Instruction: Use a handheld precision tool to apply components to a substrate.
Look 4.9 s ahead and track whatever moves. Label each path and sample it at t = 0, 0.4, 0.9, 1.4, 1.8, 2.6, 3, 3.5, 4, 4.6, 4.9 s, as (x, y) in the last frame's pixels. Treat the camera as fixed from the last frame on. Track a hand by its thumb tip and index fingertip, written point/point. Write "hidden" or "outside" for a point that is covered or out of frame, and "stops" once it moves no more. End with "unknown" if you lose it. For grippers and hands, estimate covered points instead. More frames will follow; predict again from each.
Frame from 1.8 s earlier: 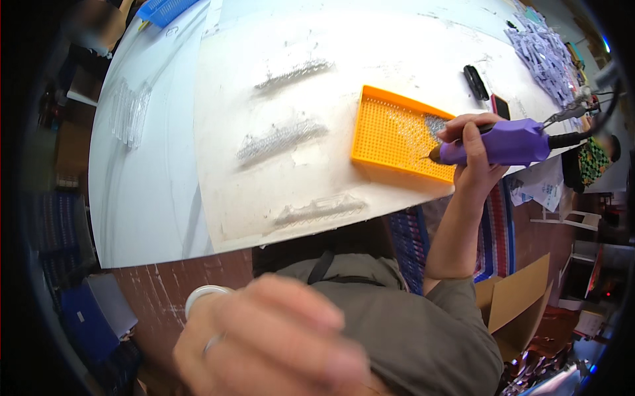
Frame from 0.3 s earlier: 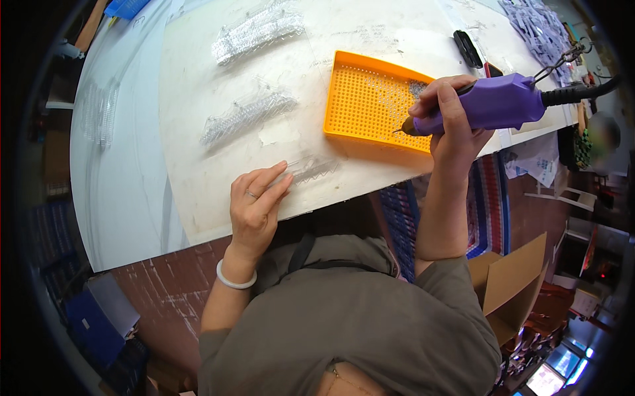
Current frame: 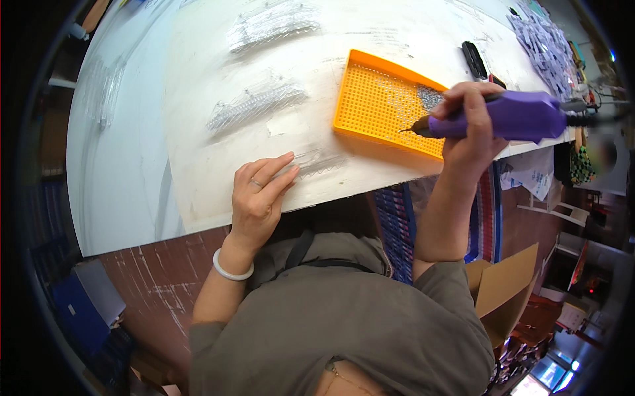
purple electric screwdriver: (501, 117) (443, 134) (415, 124) (403, 110) (448, 115) (492, 104) (491, 106) (489, 107) (471, 135) (339, 156) (336, 152)
left hand: (289, 182)/(293, 169) (294, 179)/(300, 167) (296, 179)/(300, 167) (294, 179)/(299, 167) (287, 182)/(299, 166) (292, 195)/(295, 176) (292, 195)/(295, 176) (293, 194)/(296, 175) (298, 192)/(300, 174) (298, 194)/(299, 174) unknown
right hand: (469, 91)/(468, 89) (383, 107)/(381, 110) (348, 110)/(348, 110) (331, 114)/(331, 120) (391, 95)/(391, 93) (457, 77)/(456, 78) (454, 80)/(456, 80) (452, 83)/(454, 83) (445, 99)/(450, 90) (280, 152)/(275, 132) (273, 149)/(274, 137)

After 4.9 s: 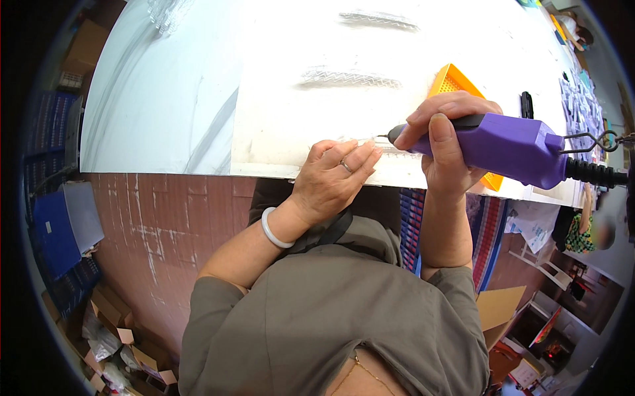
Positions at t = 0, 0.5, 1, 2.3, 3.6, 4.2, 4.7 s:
purple electric screwdriver: (491, 146) (474, 124) (563, 160) (548, 163) (516, 163) (475, 125) (452, 107)
right hand: (432, 120)/(439, 111) (399, 107)/(403, 118) (549, 132)/(548, 129) (530, 136)/(533, 136) (475, 139)/(469, 140) (407, 99)/(417, 87) (376, 90)/(383, 92)

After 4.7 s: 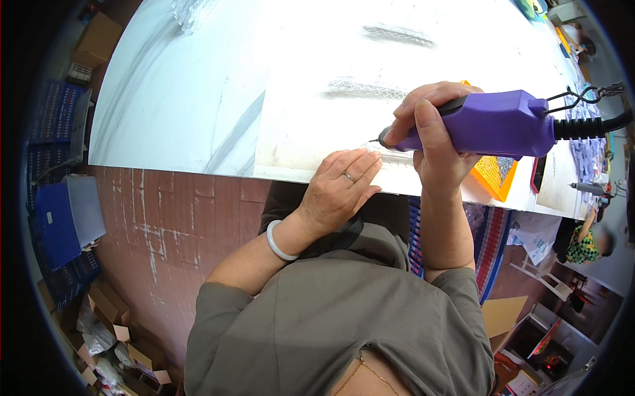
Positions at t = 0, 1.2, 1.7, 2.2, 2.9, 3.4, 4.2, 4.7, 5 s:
purple electric screwdriver: (476, 125) (549, 198) (514, 190) (507, 185) (493, 168) (489, 164) (535, 189) (537, 210) (534, 206)
clear plastic comb piece: (387, 155) (390, 152) (377, 78) hidden hidden hidden hidden hidden hidden
stack of clear plastic comb pieces: (369, 89) (369, 89) (393, 73) (418, 52) (404, 56) stops
clear plastic comb piece: hidden hidden hidden hidden hidden (196, 14) (395, 133) (413, 149) (406, 160)
clear plastic comb piece: hidden hidden hidden hidden hidden (194, 9) (397, 127) (420, 146) (395, 103)
clear plastic comb piece: hidden hidden hidden hidden hidden (199, 10) (387, 127) (391, 137) (365, 97)
right hand: (412, 106)/(417, 107) (521, 182)/(532, 174) (484, 176)/(495, 173) (487, 169)/(498, 165) (470, 153)/(478, 147) (466, 149)/(474, 143) (518, 168)/(523, 164) (517, 185)/(523, 182) (515, 183)/(522, 179)

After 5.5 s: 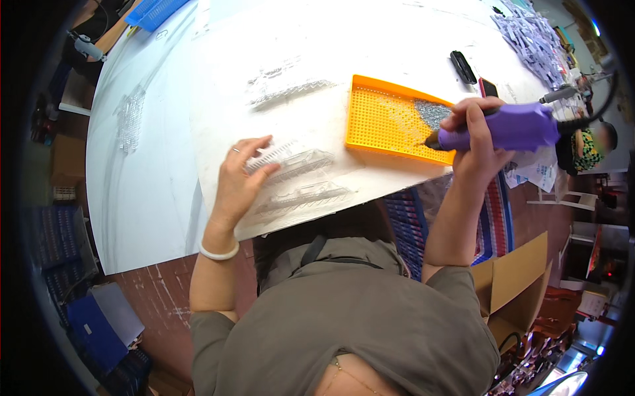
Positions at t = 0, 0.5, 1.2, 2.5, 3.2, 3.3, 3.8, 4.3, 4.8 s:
purple electric screwdriver: (501, 129) (461, 90) (458, 90) (365, 64) (364, 66) (361, 67) (332, 51) stops
clear plastic comb piece: (272, 154) (277, 143) (291, 143) stops
left hand: (276, 169)/(270, 139) (267, 161)/(273, 144) (282, 157)/(290, 140) (312, 176)/(300, 147) unknown
right hand: (468, 106)/(469, 104) (436, 74)/(434, 73) (430, 75)/(431, 74) (329, 57)/(330, 57) (329, 61)/(330, 59) (326, 62)/(326, 59) (293, 63)/(295, 57) (297, 60)/(299, 55) (293, 62)/(295, 58)

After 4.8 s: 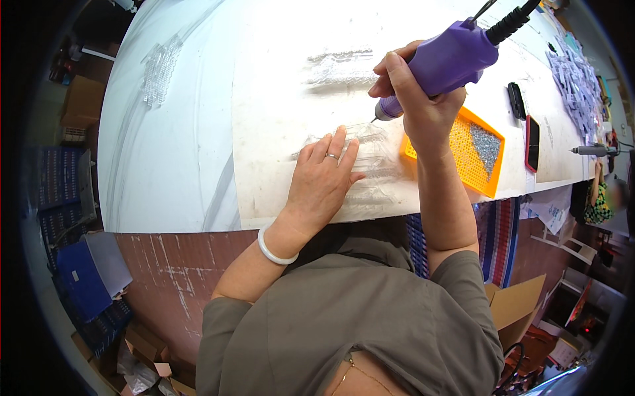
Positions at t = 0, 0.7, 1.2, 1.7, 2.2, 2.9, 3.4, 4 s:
purple electric screwdriver: (440, 64) (425, 67) (534, 126) (521, 120) (519, 121) (518, 117) (518, 113) (419, 81)
left hand: (358, 176)/(356, 143) (359, 176)/(357, 143) (355, 176)/(354, 143) outside (379, 255)/(397, 236) (337, 174)/(333, 143) (346, 178)/(340, 146) (350, 181)/(340, 146)
right hand: (390, 60)/(393, 56) (370, 70)/(376, 66) (507, 97)/(508, 95) (501, 98)/(501, 97) (499, 100)/(500, 98) (497, 99)/(496, 98) (483, 84)/(485, 80) (370, 71)/(369, 71)

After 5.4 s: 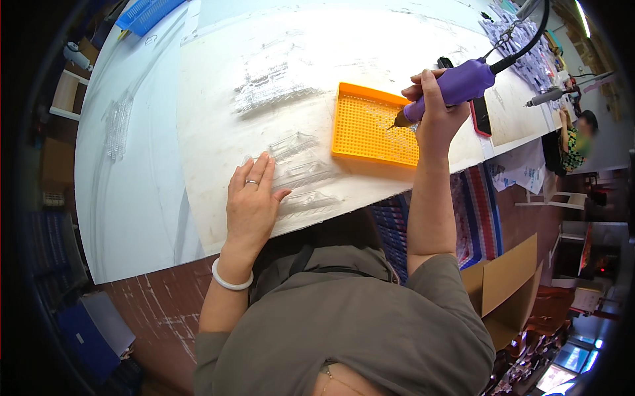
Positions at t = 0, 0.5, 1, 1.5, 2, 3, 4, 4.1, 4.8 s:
purple electric screwdriver: (450, 89) (450, 92) (449, 95) (445, 91) (462, 97) (449, 96) (450, 89) (449, 89) (387, 83)
left hand: (285, 193)/(270, 162) (285, 192)/(271, 162) (281, 192)/(271, 161) (283, 192)/(271, 161) (283, 185)/(274, 163) (282, 191)/(275, 172) (279, 189)/(275, 172) (278, 189)/(274, 172) (274, 186)/(265, 170)
right hand: (427, 75)/(427, 74) (425, 78)/(425, 78) (424, 81)/(425, 80) (418, 81)/(417, 81) (432, 79)/(433, 77) (422, 82)/(422, 82) (428, 74)/(427, 73) (426, 75)/(425, 74) (347, 69)/(345, 63)

